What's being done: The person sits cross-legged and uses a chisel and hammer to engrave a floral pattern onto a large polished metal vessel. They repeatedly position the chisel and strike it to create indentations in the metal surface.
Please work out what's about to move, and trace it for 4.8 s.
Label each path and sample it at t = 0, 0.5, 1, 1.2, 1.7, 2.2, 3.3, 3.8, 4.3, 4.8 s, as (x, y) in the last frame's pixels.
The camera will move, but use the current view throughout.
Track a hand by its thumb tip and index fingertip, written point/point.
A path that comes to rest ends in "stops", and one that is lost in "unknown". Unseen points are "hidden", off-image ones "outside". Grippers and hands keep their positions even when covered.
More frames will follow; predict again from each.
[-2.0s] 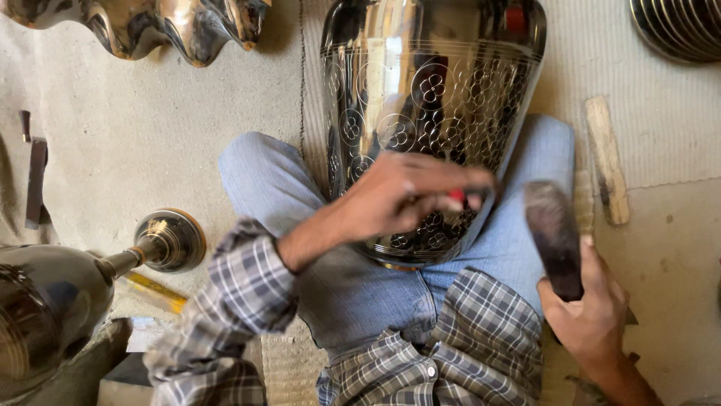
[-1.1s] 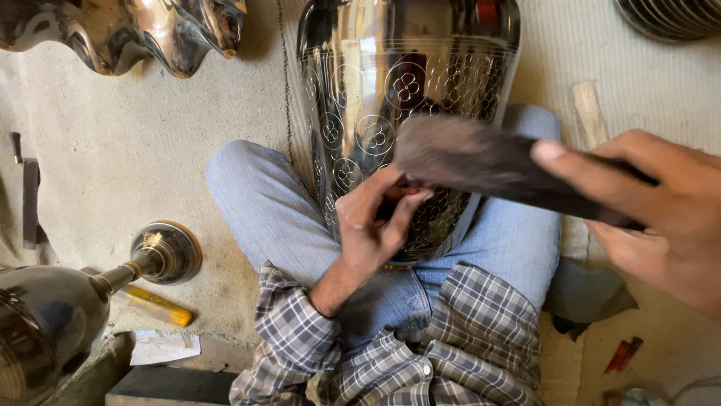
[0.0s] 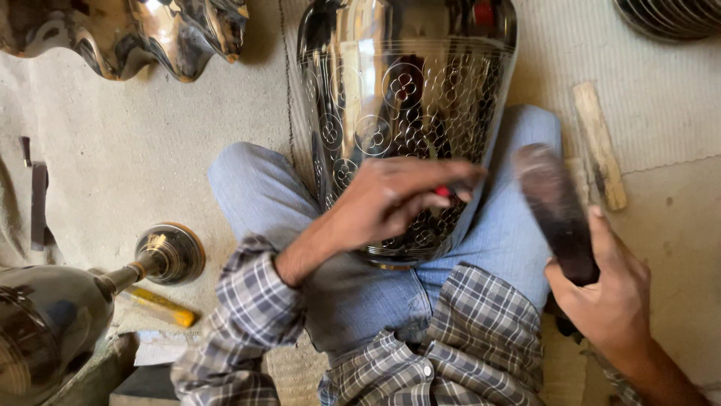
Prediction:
small metal chisel with red band: (448, 189) (382, 188) (428, 190) (446, 191) (460, 199) (460, 203) (377, 197) (392, 195) (408, 192) (423, 190)
dark wooden mallet block: (557, 213) (611, 125) (491, 189) (543, 189) (572, 215) (615, 211) (571, 197) (490, 208) (474, 200) (508, 180)
left hand: (441, 193)/(466, 173) (399, 197)/(379, 171) (409, 194)/(392, 163) (438, 199)/(452, 172) (431, 206)/(477, 186) (427, 204)/(471, 192) (401, 202)/(374, 183) (399, 211)/(367, 196) (403, 209)/(394, 203) (427, 191)/(424, 167)
right hand: (554, 260)/(590, 208) (592, 223)/(574, 154) (574, 226)/(511, 169) (582, 230)/(581, 173) (560, 256)/(607, 203) (563, 256)/(613, 206) (526, 253)/(557, 222) (576, 241)/(551, 208) (575, 220)/(509, 198) (580, 226)/(551, 171)

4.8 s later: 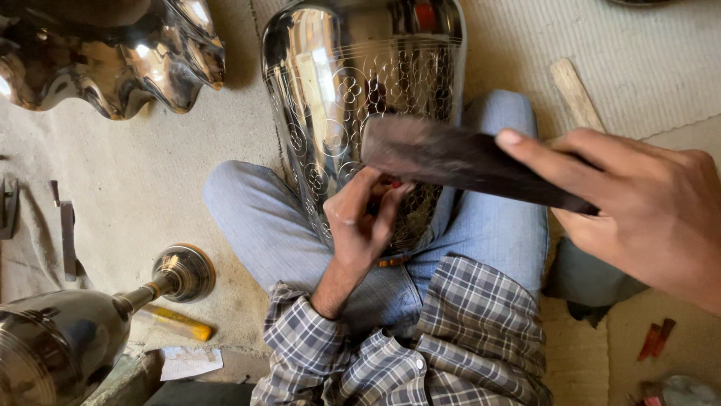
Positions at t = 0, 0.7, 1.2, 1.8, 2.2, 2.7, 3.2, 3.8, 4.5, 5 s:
small metal chisel with red band: (393, 183) (389, 183) (385, 191) (400, 186) (438, 194) (442, 193) (383, 186) (399, 199) (392, 204) (387, 208)
dark wooden mallet block: (475, 162) (524, 103) (465, 140) (604, 115) (543, 180) (539, 212) (523, 166) (485, 182) (463, 184) (498, 152)
left hand: (399, 183)/(390, 160) (396, 193)/(392, 165) (396, 198)/(382, 176) (405, 194)/(399, 171) (417, 200)/(447, 178) (426, 193)/(458, 179) (398, 198)/(379, 167) (406, 199)/(401, 170) (395, 206)/(381, 185) (400, 209)/(386, 194)
right hand: (556, 201)/(511, 148) (556, 205)/(547, 124) (553, 187)/(511, 131) (563, 199)/(571, 169) (540, 238)/(562, 173) (531, 254)/(567, 209) (567, 206)/(571, 162) (547, 226)/(519, 162) (559, 206)/(494, 170) (580, 214)/(536, 160)

